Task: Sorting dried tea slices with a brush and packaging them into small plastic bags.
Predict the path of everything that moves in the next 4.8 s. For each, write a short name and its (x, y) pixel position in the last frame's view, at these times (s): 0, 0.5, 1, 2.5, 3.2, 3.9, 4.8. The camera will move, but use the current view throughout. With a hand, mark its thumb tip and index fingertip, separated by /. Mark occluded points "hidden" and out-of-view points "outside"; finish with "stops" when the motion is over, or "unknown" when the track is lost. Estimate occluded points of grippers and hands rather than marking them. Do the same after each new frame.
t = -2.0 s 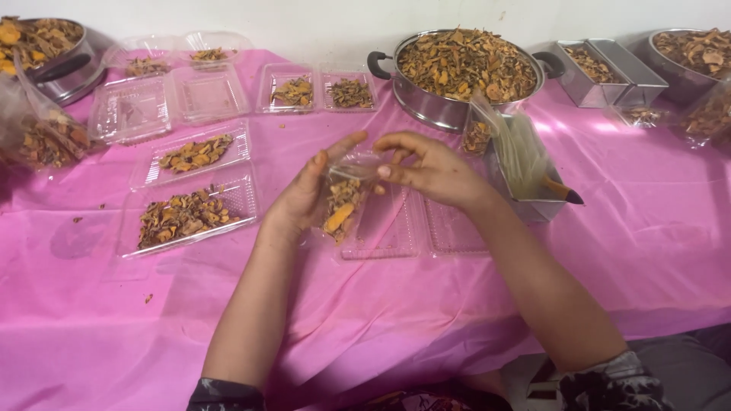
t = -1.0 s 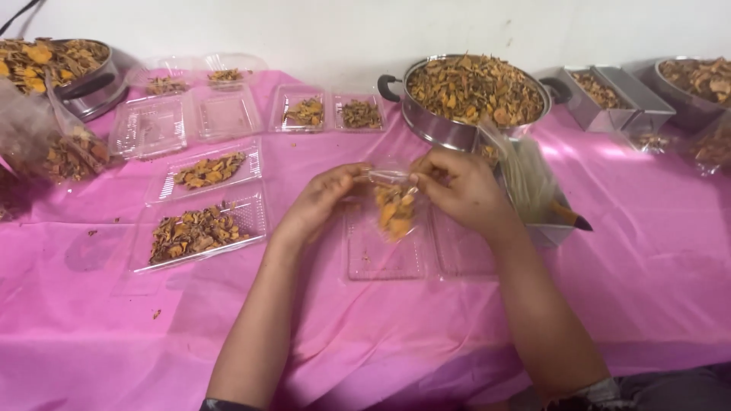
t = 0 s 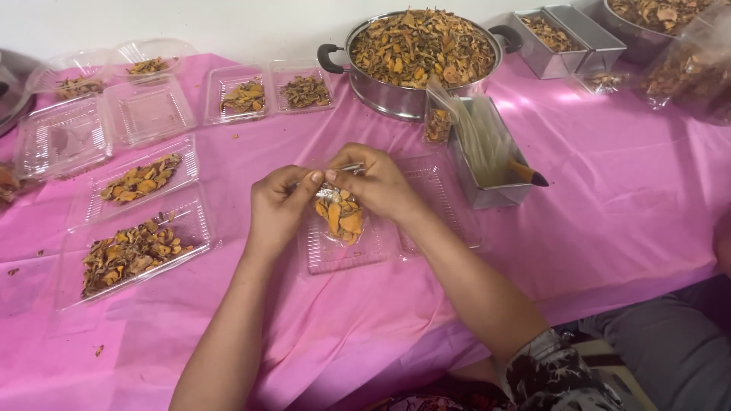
small plastic bag of tea slices: (340, 210) (346, 198) (384, 116) (416, 109) stops
empty clear clamshell container: (391, 219) (391, 219) (391, 219) (334, 168) (334, 170) (333, 211) (120, 153)
left hand: (324, 172)/(325, 182) (324, 174)/(327, 176) (299, 170)/(284, 189) (248, 172)/(240, 160) (286, 176)/(277, 184) (293, 198)/(288, 186) (5, 172)/(29, 174)
right hand: (324, 180)/(323, 172) (343, 177)/(338, 168) (399, 104)/(394, 91) (421, 143)/(433, 123) (385, 185)/(389, 162) (416, 133)/(406, 131) (243, 167)/(239, 164)

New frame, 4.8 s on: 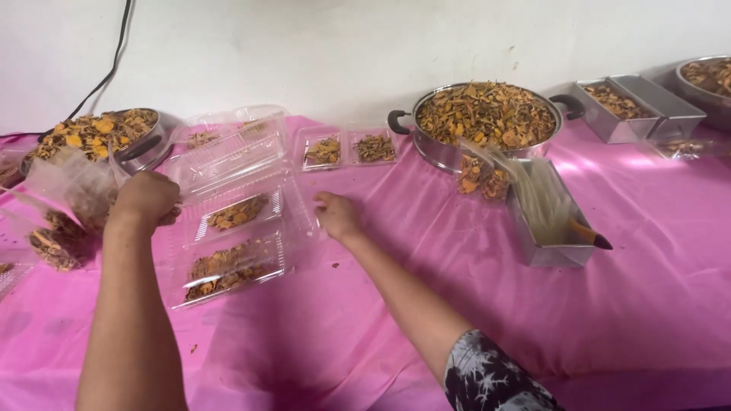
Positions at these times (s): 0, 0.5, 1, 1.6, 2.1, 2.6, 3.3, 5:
empty clear clamshell container: (238, 194) (232, 214) (240, 251) (227, 268) stops
large clear clamshell with tea slices: (232, 242) (255, 241) (392, 264) (402, 264) (442, 329) outside (730, 356) hidden
small clear clamshell with tea slices: (346, 147) (346, 147) (346, 147) (346, 147) (346, 147) (346, 147) (346, 147) (390, 245)
left hand: (162, 203)/(175, 205) (159, 210)/(165, 210) (184, 236)/(181, 222) (334, 248)/(324, 232) (383, 343)/(385, 303) outside/(512, 383) (527, 298)/(528, 286) (402, 280)/(411, 280)
right hand: (314, 209)/(311, 207) (309, 248)/(293, 236) (459, 241)/(428, 235) (443, 244)/(444, 224) (498, 310)/(502, 274) outside outside unknown

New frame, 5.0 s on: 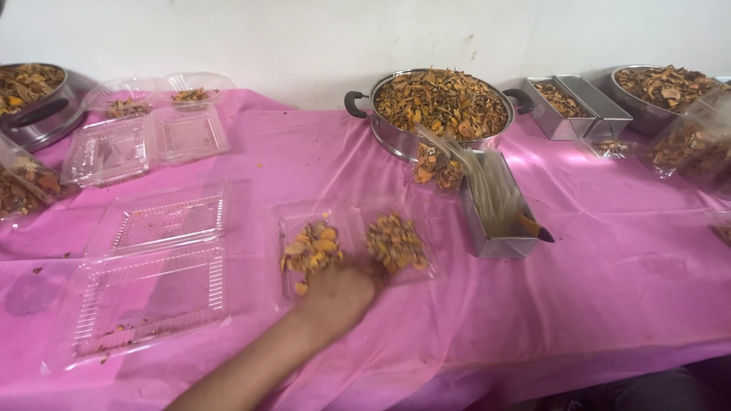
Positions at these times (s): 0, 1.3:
small clear clamshell with tea slices: (352, 245) (374, 261)
orange-handled brush: (536, 229) (546, 207)
left hand: (363, 281)/(372, 281) (328, 218)/(331, 208)

